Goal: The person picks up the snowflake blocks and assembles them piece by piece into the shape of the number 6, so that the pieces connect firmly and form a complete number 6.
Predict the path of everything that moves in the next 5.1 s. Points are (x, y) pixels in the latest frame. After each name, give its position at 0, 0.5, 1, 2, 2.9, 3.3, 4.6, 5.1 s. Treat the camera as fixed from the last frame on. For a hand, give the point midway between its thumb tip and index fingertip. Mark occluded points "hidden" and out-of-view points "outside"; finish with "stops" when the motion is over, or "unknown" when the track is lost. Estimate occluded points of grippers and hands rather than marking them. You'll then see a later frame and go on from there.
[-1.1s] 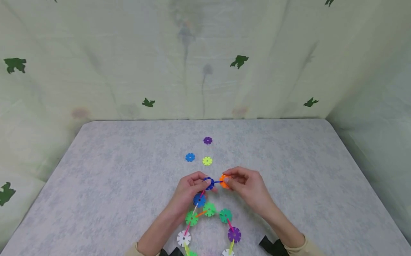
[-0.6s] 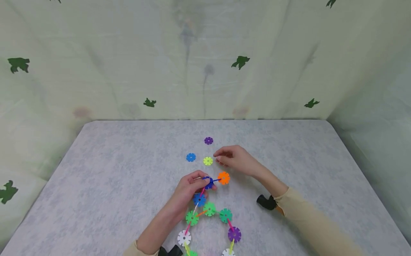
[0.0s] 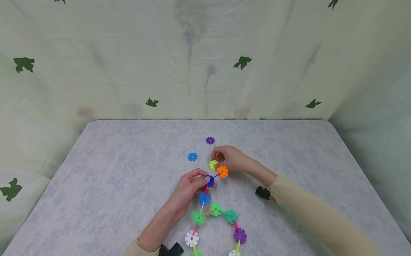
multicolored snowflake block assembly: (215, 210) (218, 212) (213, 214) (214, 216) stops
yellow snowflake block: (213, 165) (228, 169) (229, 180) (224, 178) (224, 177) (223, 176) (220, 179) (218, 178)
purple snowflake block: (210, 141) (210, 141) (210, 141) (210, 141) (212, 143) (218, 150) (228, 178) (226, 178)
right hand: (208, 164) (223, 167) (225, 180) (221, 170) (205, 143) (211, 150) (222, 176) (219, 165)

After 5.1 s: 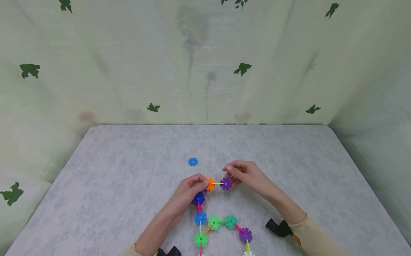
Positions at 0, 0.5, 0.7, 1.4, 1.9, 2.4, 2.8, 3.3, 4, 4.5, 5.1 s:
multicolored snowflake block assembly: (215, 223) (214, 224) (214, 223) (214, 223) (214, 224) (214, 224) (214, 224) (214, 225) (217, 225) (218, 222) (214, 188)
yellow snowflake block: (218, 183) (218, 184) (218, 184) (218, 184) (216, 182) (215, 180) (213, 181) (213, 183) (213, 184) (217, 180) (217, 155)
purple snowflake block: (226, 183) (226, 184) (226, 185) (226, 185) (223, 181) (223, 179) (222, 180) (221, 182) (222, 184) (225, 180) (225, 157)
blue snowflake block: (193, 162) (193, 162) (193, 162) (203, 161) (223, 166) (235, 179) (233, 180) (231, 180) (229, 183) (233, 178) (232, 158)
left hand: (204, 184) (205, 185) (204, 184) (204, 185) (202, 182) (204, 181) (208, 182) (208, 184) (208, 186) (204, 186) (203, 160)
right hand: (219, 170) (198, 160) (189, 158) (198, 160) (217, 164) (232, 179) (229, 181) (227, 182) (226, 185) (231, 224) (227, 191)

